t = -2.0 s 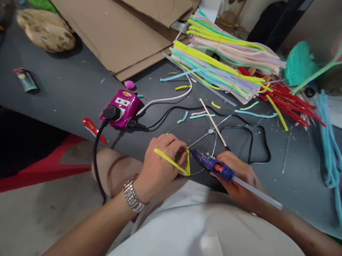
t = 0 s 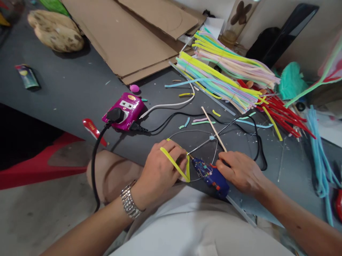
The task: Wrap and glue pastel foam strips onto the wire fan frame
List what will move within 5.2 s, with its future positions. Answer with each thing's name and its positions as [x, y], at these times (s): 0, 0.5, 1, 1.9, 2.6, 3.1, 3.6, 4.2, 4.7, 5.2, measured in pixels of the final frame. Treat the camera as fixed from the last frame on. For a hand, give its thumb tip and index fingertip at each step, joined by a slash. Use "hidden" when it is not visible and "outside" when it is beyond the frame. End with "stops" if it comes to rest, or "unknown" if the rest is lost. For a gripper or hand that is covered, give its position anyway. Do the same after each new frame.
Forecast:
blue hot glue gun: [213, 178] [214, 177] [214, 177] [227, 171] [245, 170] [230, 180] [222, 175] [219, 176] stops
wire fan frame with pastel strips: [194, 149] [194, 150] [194, 150] [194, 152] [194, 154] stops
yellow fuzzy strip: [175, 164] [174, 164] [173, 165] [172, 169] [178, 168] [170, 188] [166, 220] [169, 228] [167, 232] [167, 231]
left hand: [185, 157]/[186, 158] [185, 157]/[185, 158] [184, 157]/[185, 159] [185, 161]/[186, 161] [186, 163]/[188, 161] [187, 181]/[190, 181] [185, 188]/[190, 188] [183, 189]/[189, 193] [183, 190]/[187, 194] [181, 191]/[187, 195]
right hand: [221, 166]/[217, 167] [221, 165]/[218, 168] [220, 165]/[221, 172] [230, 171]/[221, 165] [235, 173]/[236, 170] [227, 189]/[234, 193] [223, 189]/[224, 188] [221, 190]/[221, 188] [221, 192]/[220, 181] unknown

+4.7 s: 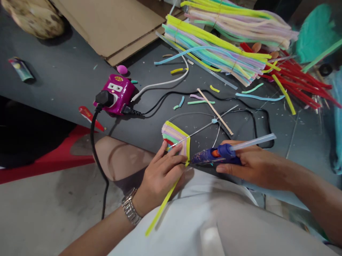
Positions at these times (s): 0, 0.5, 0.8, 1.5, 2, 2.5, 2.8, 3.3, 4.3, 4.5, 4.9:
blue hot glue gun: [216, 155] [216, 156] [216, 157] [215, 161] [215, 163] [215, 164] [216, 165] [215, 163] [250, 151] [258, 150] [289, 151]
yellow fuzzy strip: [165, 203] [164, 203] [165, 203] [165, 203] [165, 204] [165, 204] [166, 204] [166, 204] [176, 154] [179, 151] [182, 145]
left hand: [180, 168]/[184, 172] [179, 169]/[184, 173] [180, 170]/[183, 173] [181, 170]/[183, 175] [180, 169]/[183, 174] [180, 170]/[184, 174] [180, 171]/[184, 176] [181, 171]/[185, 176] [185, 158]/[187, 162] stops

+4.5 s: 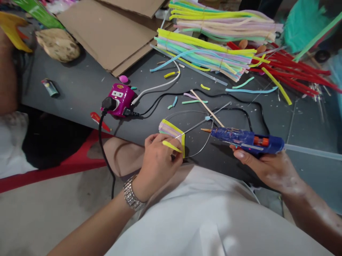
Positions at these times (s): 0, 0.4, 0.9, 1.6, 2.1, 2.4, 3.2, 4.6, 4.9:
blue hot glue gun: [248, 141] [276, 139] [300, 145] [301, 146] [298, 149] stops
yellow fuzzy strip: [173, 146] [176, 141] [176, 143] [170, 137] hidden hidden [182, 143] [183, 129] [183, 128]
wooden stick: [208, 110] [208, 110] [208, 110] [208, 110] [208, 110] [208, 110] [209, 100] [206, 106] [198, 110]
right hand: [231, 150]/[233, 149] [253, 148]/[250, 146] [274, 155]/[267, 151] [305, 150]/[289, 153] [318, 170]/[308, 166] [303, 113]/[292, 116] [206, 107]/[212, 111] [188, 123]/[188, 128] [185, 127]/[185, 134]

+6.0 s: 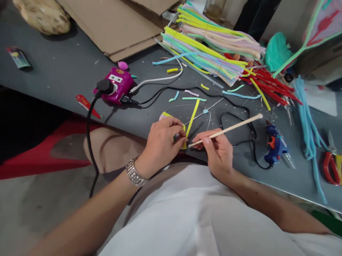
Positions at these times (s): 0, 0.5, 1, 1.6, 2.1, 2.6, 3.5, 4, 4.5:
wooden stick: [227, 129] [216, 138] [211, 142] [219, 137] [207, 144] [243, 129] [317, 127] [313, 132] [303, 137]
left hand: [183, 137]/[183, 140] [184, 137]/[184, 139] [185, 136]/[184, 140] [185, 137]/[184, 140] [185, 137]/[185, 140] [185, 137]/[184, 141] [179, 140]/[183, 141] [188, 150]/[185, 148] [185, 152]/[188, 150]
right hand: [206, 136]/[200, 139] [194, 145]/[190, 148] [191, 146]/[187, 150] [197, 144]/[191, 148] [189, 147]/[187, 152] [219, 134]/[210, 140] [284, 141]/[282, 143] [290, 145]/[288, 146] [296, 147]/[294, 147]

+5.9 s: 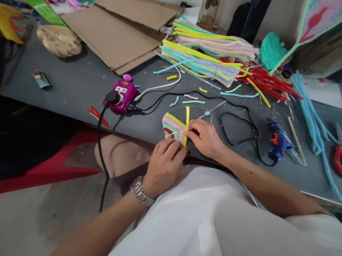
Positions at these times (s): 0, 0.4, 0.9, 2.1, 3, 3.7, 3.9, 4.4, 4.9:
wire fan frame with pastel strips: [183, 128] [184, 128] [185, 127] [186, 127] [186, 129] [173, 110] [174, 121] [174, 129] [175, 136]
yellow fuzzy strip: [188, 124] [188, 122] [189, 125] [196, 131] [199, 135] [133, 33] [148, 59] [171, 75] [182, 82]
left hand: [181, 156]/[188, 151] [177, 157]/[187, 151] [175, 155]/[188, 151] [178, 157]/[188, 151] [179, 153]/[185, 142] [129, 88]/[137, 91] [130, 94]/[142, 98] [157, 103]/[158, 91] [160, 108]/[163, 98]
right hand: [186, 131]/[190, 136] [185, 132]/[191, 136] [187, 131]/[192, 137] [183, 135]/[185, 140] [224, 142]/[219, 142] [205, 91]/[191, 91] [188, 112]/[178, 113] [178, 118]/[165, 103] [180, 127]/[164, 115]

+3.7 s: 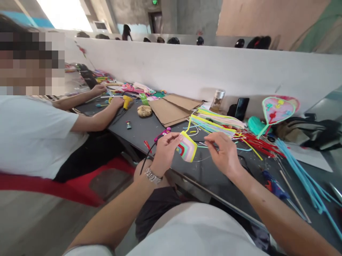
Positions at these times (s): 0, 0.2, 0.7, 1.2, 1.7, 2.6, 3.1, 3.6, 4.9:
wire fan frame with pastel strips: [196, 146] [195, 150] [194, 154] [194, 157] [197, 157] [204, 158] [203, 161] [203, 164] [200, 164]
yellow fuzzy strip: [189, 124] [191, 130] [197, 134] [200, 137] [196, 139] [202, 139] [204, 158] [206, 174] [193, 166]
red and yellow scissors: [338, 195] [338, 195] [338, 195] [338, 195] [338, 195] [338, 195] outside hidden [222, 199]
left hand: [185, 137]/[183, 138] [186, 138]/[184, 140] [191, 142]/[191, 138] [191, 144]/[192, 141] [191, 141]/[190, 139] [190, 166]/[196, 164] unknown
right hand: [207, 141]/[203, 140] [201, 148]/[197, 148] [197, 149]/[193, 143] [197, 153]/[192, 147] [227, 166]/[224, 166] [229, 158]/[225, 159] [336, 202]/[339, 200] unknown

